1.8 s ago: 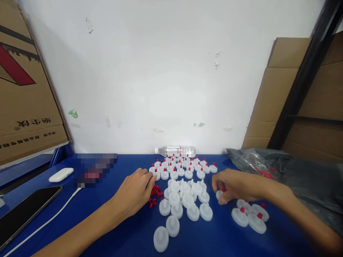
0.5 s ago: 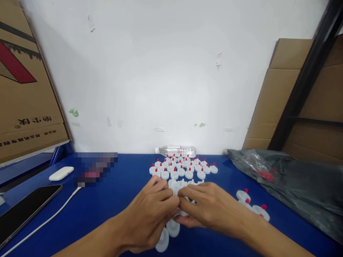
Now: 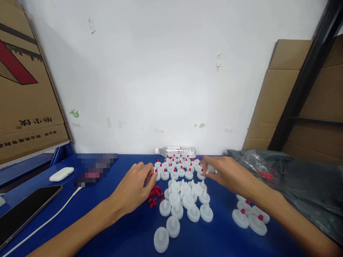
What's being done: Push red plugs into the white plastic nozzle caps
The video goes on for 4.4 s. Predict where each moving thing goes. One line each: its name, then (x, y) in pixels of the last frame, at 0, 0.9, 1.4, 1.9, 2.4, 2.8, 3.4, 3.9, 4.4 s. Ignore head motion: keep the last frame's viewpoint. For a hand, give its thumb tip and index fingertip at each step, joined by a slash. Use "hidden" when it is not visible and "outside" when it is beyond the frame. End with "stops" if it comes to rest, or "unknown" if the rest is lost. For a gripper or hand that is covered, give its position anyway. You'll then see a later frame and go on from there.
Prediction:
white plastic nozzle cap: (210, 170) (214, 185) (203, 197) (201, 201) stops
white plastic nozzle cap: (241, 197) (241, 197) (241, 197) (241, 197) (241, 197) (241, 197) (228, 185) (215, 165) (185, 194)
left hand: (155, 173)/(150, 181) (154, 179)/(158, 181) (154, 179)/(158, 182) (154, 179)/(158, 182) (153, 180)/(158, 181) (156, 180)/(159, 184) (155, 182)/(159, 186) (155, 178)/(159, 182) (172, 198)/(173, 195)
right hand: (206, 171)/(205, 169) (206, 177)/(217, 184) (196, 194)/(198, 194) (196, 199)/(196, 199) (199, 168)/(205, 177) (224, 171)/(230, 174) (233, 186)/(228, 183) (213, 163)/(214, 162) (181, 203)/(183, 188)

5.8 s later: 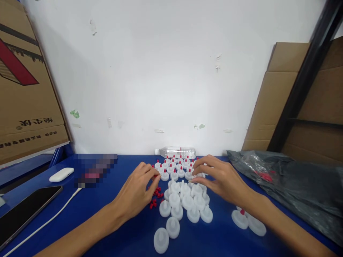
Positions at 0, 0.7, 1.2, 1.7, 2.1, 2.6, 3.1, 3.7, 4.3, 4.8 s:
white plastic nozzle cap: (198, 178) (193, 191) (193, 192) stops
white plastic nozzle cap: (244, 207) (244, 207) (244, 207) (244, 207) (244, 207) (238, 200) (225, 190) (223, 190) stops
left hand: (160, 176)/(160, 181) (160, 178)/(162, 181) (160, 179)/(163, 181) (158, 179)/(162, 178) (158, 179)/(161, 180) (157, 182)/(159, 186) (158, 180)/(163, 182) (163, 197)/(177, 184) (168, 201)/(177, 179) (175, 215)/(176, 177)
right hand: (194, 180)/(194, 177) (190, 188)/(192, 186) (191, 187)/(193, 187) (209, 160)/(221, 171) (247, 207)/(233, 193) (241, 199)/(225, 193) (233, 192)/(222, 186) (227, 192)/(222, 188) (228, 191)/(223, 189) (224, 190)/(221, 187)

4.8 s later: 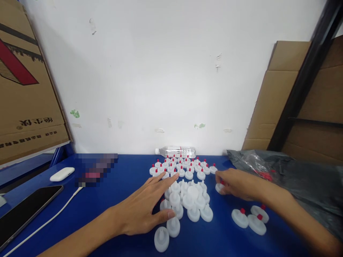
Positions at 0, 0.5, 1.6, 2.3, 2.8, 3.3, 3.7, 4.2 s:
white plastic nozzle cap: (221, 188) (220, 188) hidden hidden (177, 188) (169, 195) (196, 159) (180, 187)
left hand: (175, 214)/(176, 176) (173, 208)/(176, 176) (164, 187)/(174, 175) (160, 185)/(170, 176) (169, 195)/(164, 186) (166, 192)/(160, 206) (152, 169)/(146, 181) (155, 176)/(156, 182)

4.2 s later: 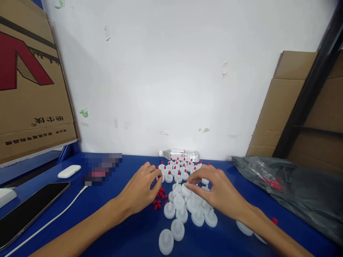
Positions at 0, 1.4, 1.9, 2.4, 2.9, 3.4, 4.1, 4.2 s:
white plastic nozzle cap: (271, 227) (271, 227) (258, 204) (248, 186) (184, 209) (201, 183) (197, 190) (197, 191)
left hand: (161, 177)/(162, 183) (161, 189)/(169, 185) (161, 184)/(165, 184) (165, 181)/(165, 185) (177, 201)/(169, 215) (160, 174)/(157, 183) (163, 182)/(160, 190) (163, 182)/(160, 190)

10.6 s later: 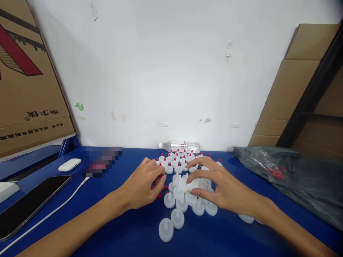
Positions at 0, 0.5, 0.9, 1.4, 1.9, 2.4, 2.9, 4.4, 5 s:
white plastic nozzle cap: (245, 217) (245, 217) (245, 217) (245, 217) (245, 217) (245, 217) (244, 214) (186, 185) (221, 172)
left hand: (165, 176)/(162, 185) (165, 176)/(162, 185) (165, 178)/(164, 184) (170, 189)/(173, 195) (170, 189)/(173, 195) (163, 172)/(165, 176) (159, 176)/(166, 175) (162, 171)/(158, 189) (160, 172)/(164, 178)
right hand: (192, 192)/(189, 185) (193, 193)/(188, 189) (195, 179)/(188, 171) (200, 163)/(205, 176) (199, 164)/(204, 176) (211, 158)/(212, 163) (251, 223)/(241, 203) (193, 177)/(183, 171) (215, 169)/(218, 171)

